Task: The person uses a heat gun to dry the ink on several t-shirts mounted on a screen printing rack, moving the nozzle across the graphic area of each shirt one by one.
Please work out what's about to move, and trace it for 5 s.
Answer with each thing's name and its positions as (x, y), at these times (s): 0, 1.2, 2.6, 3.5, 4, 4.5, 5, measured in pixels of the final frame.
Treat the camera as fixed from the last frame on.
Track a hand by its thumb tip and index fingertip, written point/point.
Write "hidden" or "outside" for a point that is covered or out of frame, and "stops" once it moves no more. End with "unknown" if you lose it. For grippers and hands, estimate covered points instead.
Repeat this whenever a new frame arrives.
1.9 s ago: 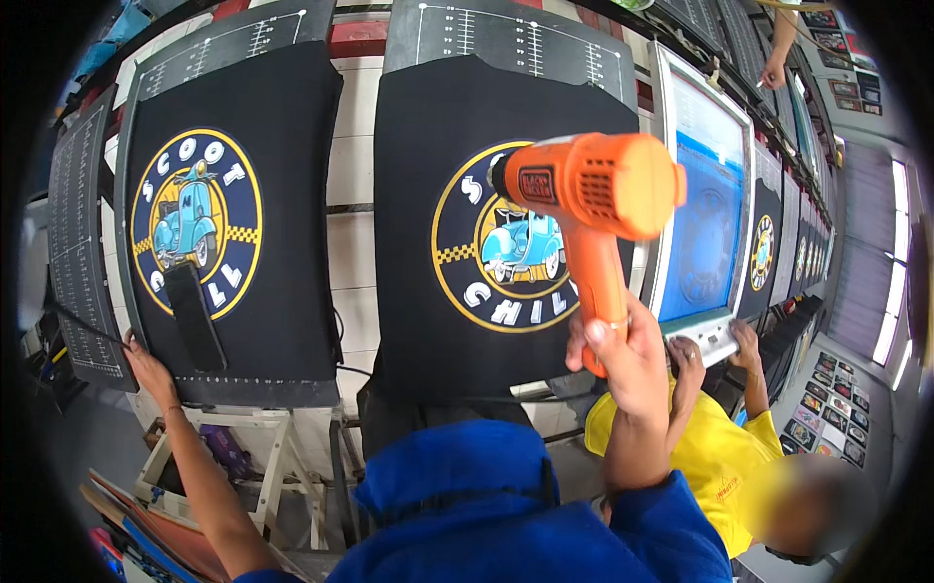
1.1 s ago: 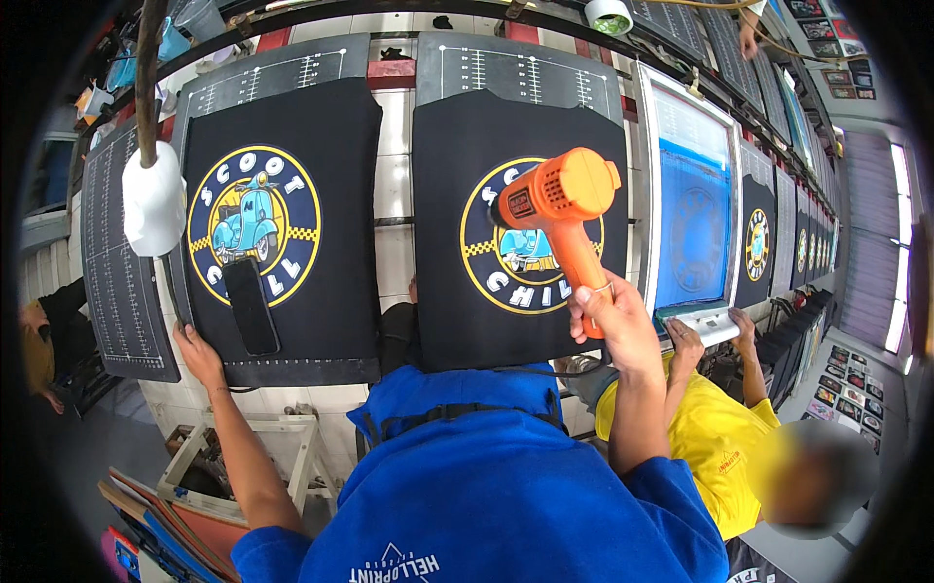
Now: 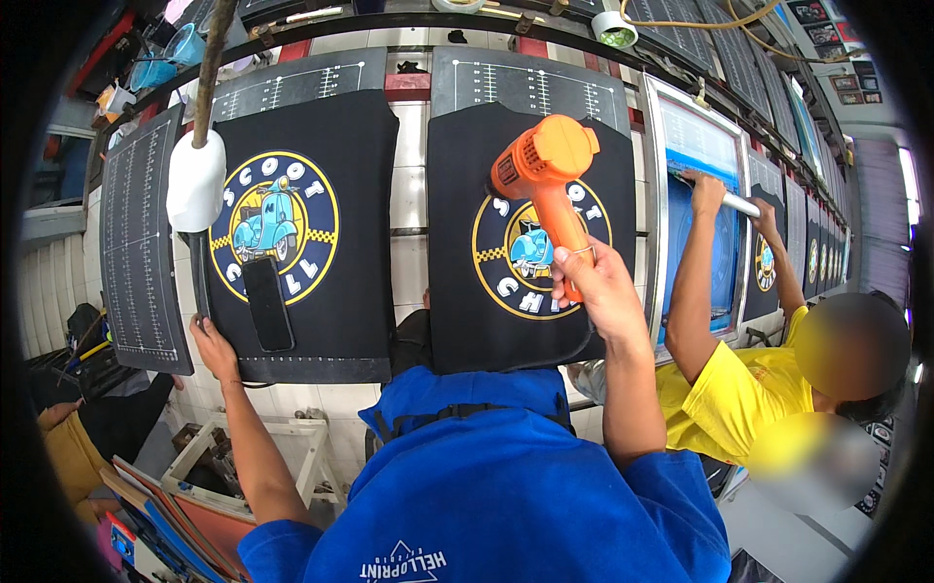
orange heat gun: (546, 175) (528, 210) (526, 231) (513, 238) (532, 245) (551, 247) (509, 249)
power cord with white socket: (196, 182) (231, 139) (229, 136) (247, 121) (358, 91) (472, 118) (439, 75)
left hand: (204, 319)/(196, 315) (206, 315)/(198, 312) (205, 315)/(198, 312) (205, 315)/(193, 309) (232, 349)/(235, 339) (284, 337)/(279, 341) (282, 336)/(281, 344)
right hand: (555, 249)/(548, 248) (546, 287)/(542, 284) (555, 309)/(548, 307) (534, 318)/(531, 313) (561, 321)/(556, 312) (587, 315)/(579, 313) (551, 319)/(546, 312)

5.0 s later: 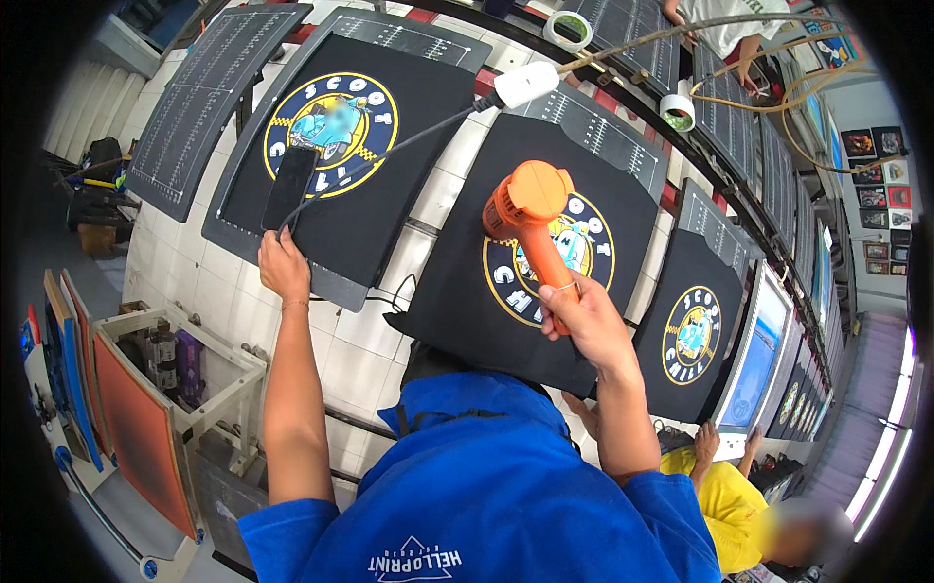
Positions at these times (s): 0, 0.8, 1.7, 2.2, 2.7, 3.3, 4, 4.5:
orange heat gun: (528, 213) (521, 236) (550, 239) (567, 258) (553, 222) (528, 256) (531, 277) (538, 296)
power cord with white socket: (525, 83) (526, 75) (493, 87) (492, 100) (513, 82) (529, 86) (537, 89) (533, 78)
right hand: (541, 287)/(536, 288) (546, 306)/(543, 307) (555, 309)/(549, 312) (564, 333)/(558, 336) (558, 295)/(552, 301) (543, 335)/(540, 331) (553, 354)/(551, 351) (557, 370)/(555, 364)

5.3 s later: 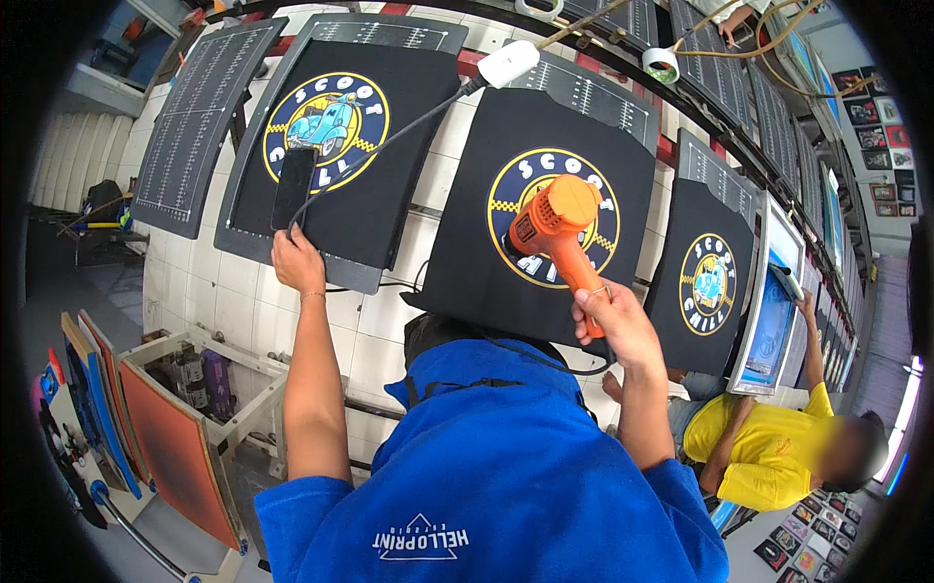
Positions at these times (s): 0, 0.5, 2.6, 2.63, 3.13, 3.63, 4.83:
orange heat gun: (556, 224) (565, 232) (556, 258) (568, 247) (565, 259) (580, 254) (584, 273)
power cord with white socket: (508, 63) (510, 70) (540, 73) (550, 73) (571, 94) (553, 67) (561, 77)
left hand: (295, 222)/(289, 234) (293, 225)/(289, 236) (311, 231)/(309, 226) (320, 230)/(317, 227) (357, 224)/(349, 229) (358, 222)/(350, 235) (357, 222)/(350, 236)
right hand: (577, 290)/(571, 295) (578, 302)/(574, 306) (576, 328)/(573, 327) (578, 323)/(574, 323) (586, 329)/(582, 326) (596, 328)/(590, 325) (604, 337)/(598, 333)

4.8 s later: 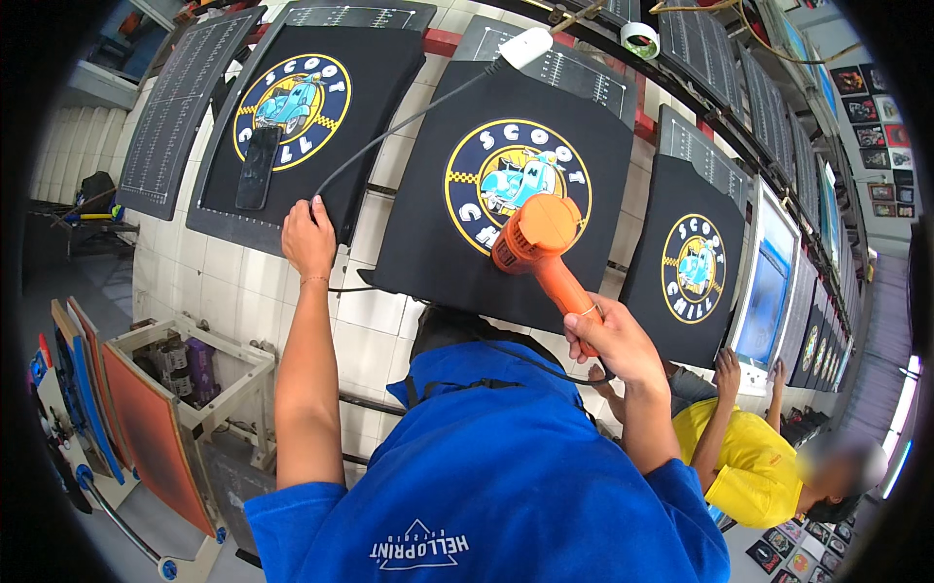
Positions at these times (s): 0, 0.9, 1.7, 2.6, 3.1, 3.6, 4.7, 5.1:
orange heat gun: (540, 242) (565, 220) (574, 217) (589, 237) (597, 253) (582, 239) (598, 248) (578, 220)
right hand: (562, 313)/(559, 310) (581, 300)/(577, 300) (585, 297)/(581, 295) (601, 310)/(596, 310) (610, 321)/(604, 322) (592, 312)/(585, 308) (591, 321)/(585, 323) (576, 292)/(569, 293)

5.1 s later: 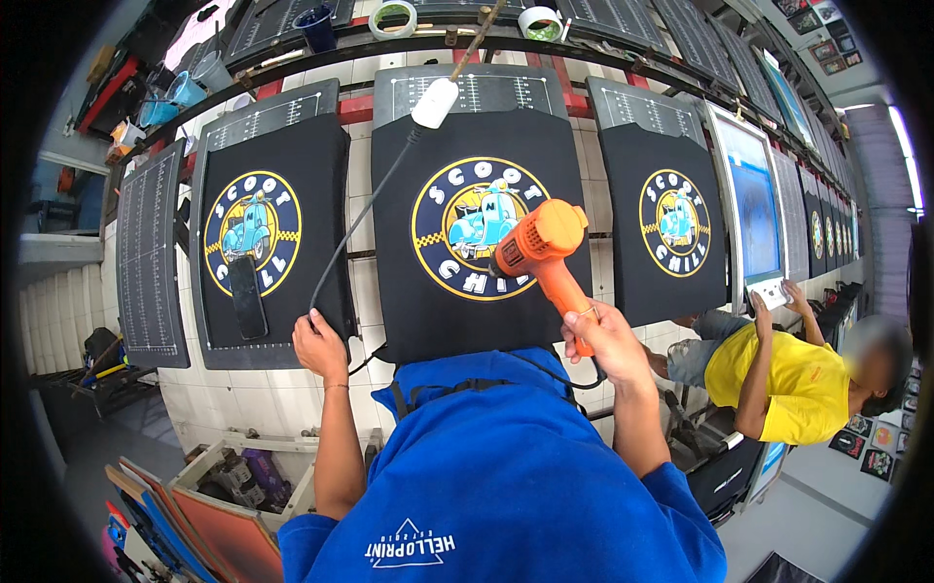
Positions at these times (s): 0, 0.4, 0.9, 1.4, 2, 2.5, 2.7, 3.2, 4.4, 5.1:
orange heat gun: (543, 248) (508, 235) (470, 202) (475, 173) (514, 159) (525, 136) (523, 137) (532, 138) (549, 145) (554, 150)
power cord with white socket: (433, 103) (433, 105) (314, 155) (150, 227) (191, 185) (181, 208) (219, 174) (222, 170) (228, 144) (228, 144)
left hand: (314, 310)/(313, 321) (307, 315)/(308, 320) (242, 351)/(239, 351) (177, 357)/(175, 359) (180, 331)/(176, 336) (186, 332)/(184, 335) (196, 329)/(194, 333) (199, 333)/(187, 327) (437, 247)/(426, 216) (438, 259)/(424, 228)
right hand: (564, 316)/(559, 315) (529, 307)/(528, 306) (502, 266)/(501, 270) (504, 236)/(503, 242) (534, 221)/(533, 230) (535, 196)/(533, 197) (530, 197)/(529, 199) (538, 196)/(537, 204) (555, 208)/(552, 208) (561, 206)/(557, 216)

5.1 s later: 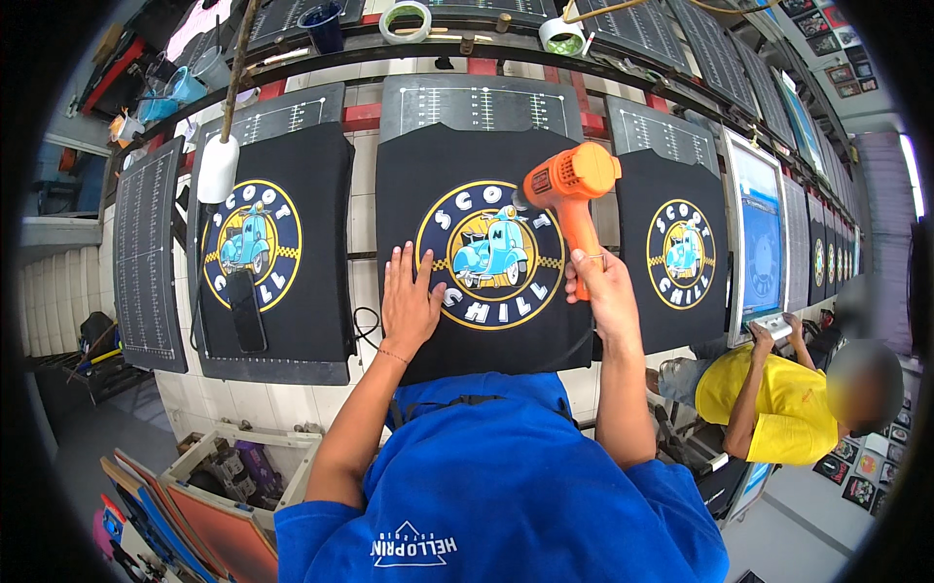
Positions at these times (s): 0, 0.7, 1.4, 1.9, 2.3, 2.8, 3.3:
orange heat gun: (571, 188) (553, 173) (571, 198) (583, 200) (586, 188) (586, 208) (589, 216)
right hand: (572, 249)/(567, 256) (551, 237)/(548, 242) (575, 263)/(570, 265) (582, 264)/(577, 267) (581, 251)/(576, 256) (589, 273)/(583, 277) (591, 281)/(586, 284)

